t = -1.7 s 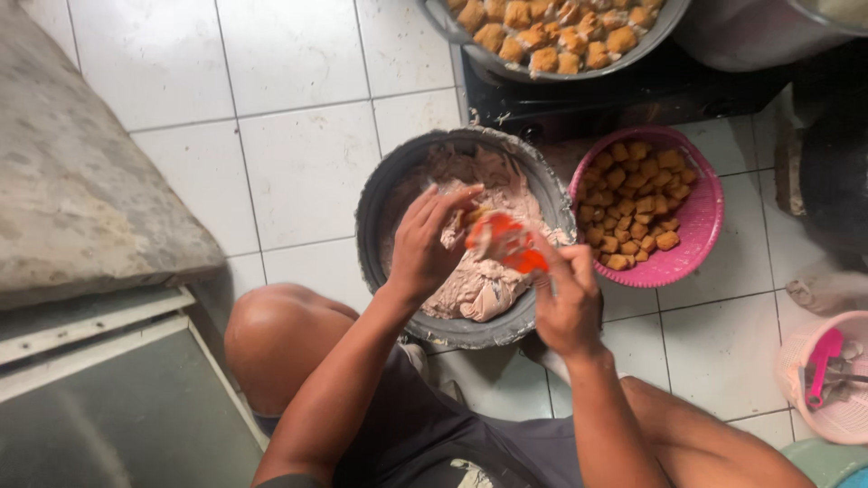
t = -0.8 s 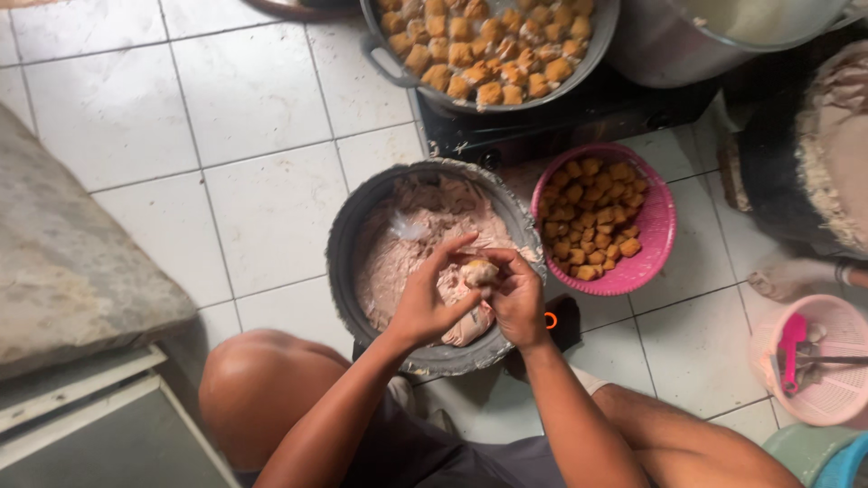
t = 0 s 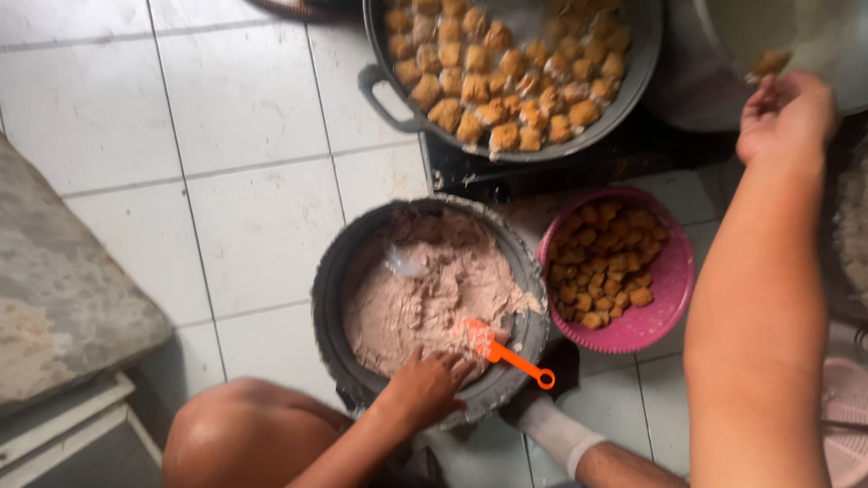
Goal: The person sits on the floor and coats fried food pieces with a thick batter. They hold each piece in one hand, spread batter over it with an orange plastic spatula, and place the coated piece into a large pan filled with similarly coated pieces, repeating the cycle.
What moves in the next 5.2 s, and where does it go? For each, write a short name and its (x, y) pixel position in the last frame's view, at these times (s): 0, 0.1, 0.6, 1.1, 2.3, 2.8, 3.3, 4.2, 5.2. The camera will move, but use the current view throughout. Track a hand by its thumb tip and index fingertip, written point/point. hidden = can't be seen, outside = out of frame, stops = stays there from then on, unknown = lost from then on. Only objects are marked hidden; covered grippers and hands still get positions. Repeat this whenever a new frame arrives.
orange plastic spatula: (503, 354) (503, 354) (503, 354) (503, 354) (503, 354) (503, 354) (490, 345) (480, 342) (504, 352)
fried tofu piece: hidden hidden hidden hidden (401, 337) (416, 344) (359, 322) (428, 295) (455, 318)
left hand: (464, 407)/(473, 355) (464, 405)/(470, 352) (456, 348)/(453, 330) (449, 363)/(452, 346) (405, 345)/(397, 332) (407, 342)/(416, 339) (348, 310)/(348, 322) (420, 295)/(423, 297) (461, 344)/(461, 302)
right hand: (797, 61)/(791, 60) (770, 87)/(766, 88) (553, 296)/(561, 273) (557, 261)/(568, 255) (409, 334)/(409, 330) (427, 339)/(426, 332) (501, 344)/(496, 320) (485, 340)/(475, 347) (509, 358)/(508, 330)

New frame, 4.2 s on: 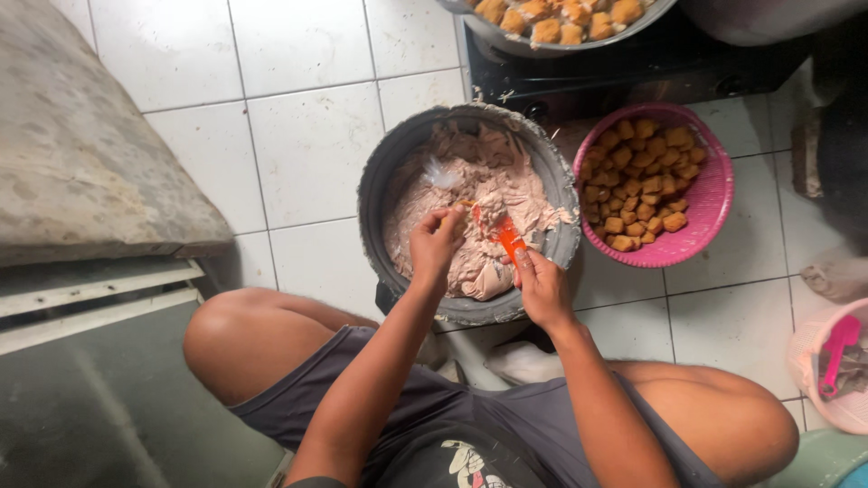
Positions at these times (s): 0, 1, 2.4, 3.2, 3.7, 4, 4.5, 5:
orange plastic spatula: (514, 244) (538, 240) (548, 281) (548, 281) (548, 281) (548, 281) (537, 282) (464, 287)
fried tofu piece: (465, 211) (492, 217) (579, 196) hidden hidden hidden hidden hidden
fried tofu piece: hidden hidden hidden hidden hidden (565, 200) (422, 230) (412, 229)
left hand: (458, 210)/(460, 214) (497, 239)/(498, 204) (504, 248)/(495, 214) (489, 268)/(490, 251) (482, 268)/(485, 253) (464, 238)/(478, 229) (422, 235)/(428, 223) (408, 228)/(420, 214)
right hand: (519, 250)/(508, 261) (542, 255)/(542, 226) (578, 213)/(581, 200) (718, 122)/(719, 124) (592, 231)/(606, 217) (576, 210)/(571, 201) (545, 307)/(543, 274) (489, 297)/(480, 290)

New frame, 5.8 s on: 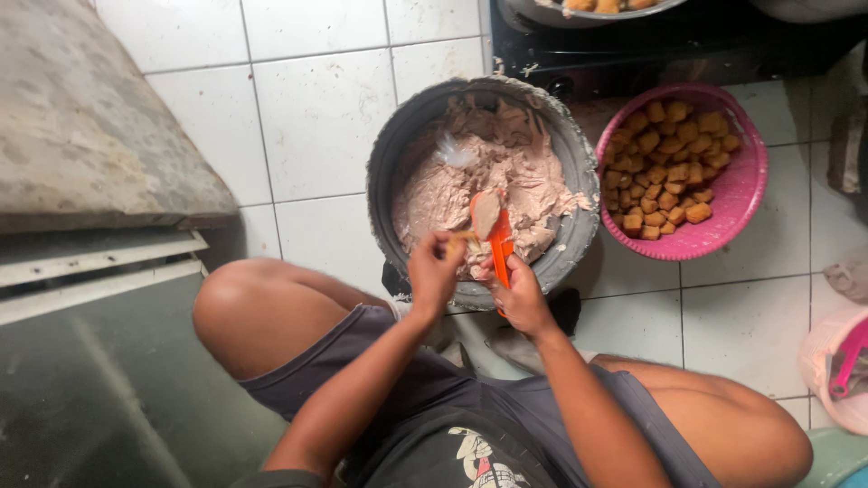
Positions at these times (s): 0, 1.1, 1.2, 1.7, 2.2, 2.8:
orange plastic spatula: (500, 248) (534, 263) (555, 260) (542, 263) (526, 284) (531, 269)
fried tofu piece: (457, 240) (501, 213) (499, 209) (492, 235) (485, 239) (482, 242)
left hand: (460, 242)/(455, 240) (481, 228)/(497, 206) (480, 229)/(490, 204) (501, 254)/(501, 221) (488, 257)/(496, 229) (479, 251)/(482, 228)
right hand: (487, 271)/(484, 267) (542, 275)/(539, 256) (560, 272)/(560, 255) (547, 277)/(550, 255) (535, 297)/(532, 277) (544, 291)/(541, 266)

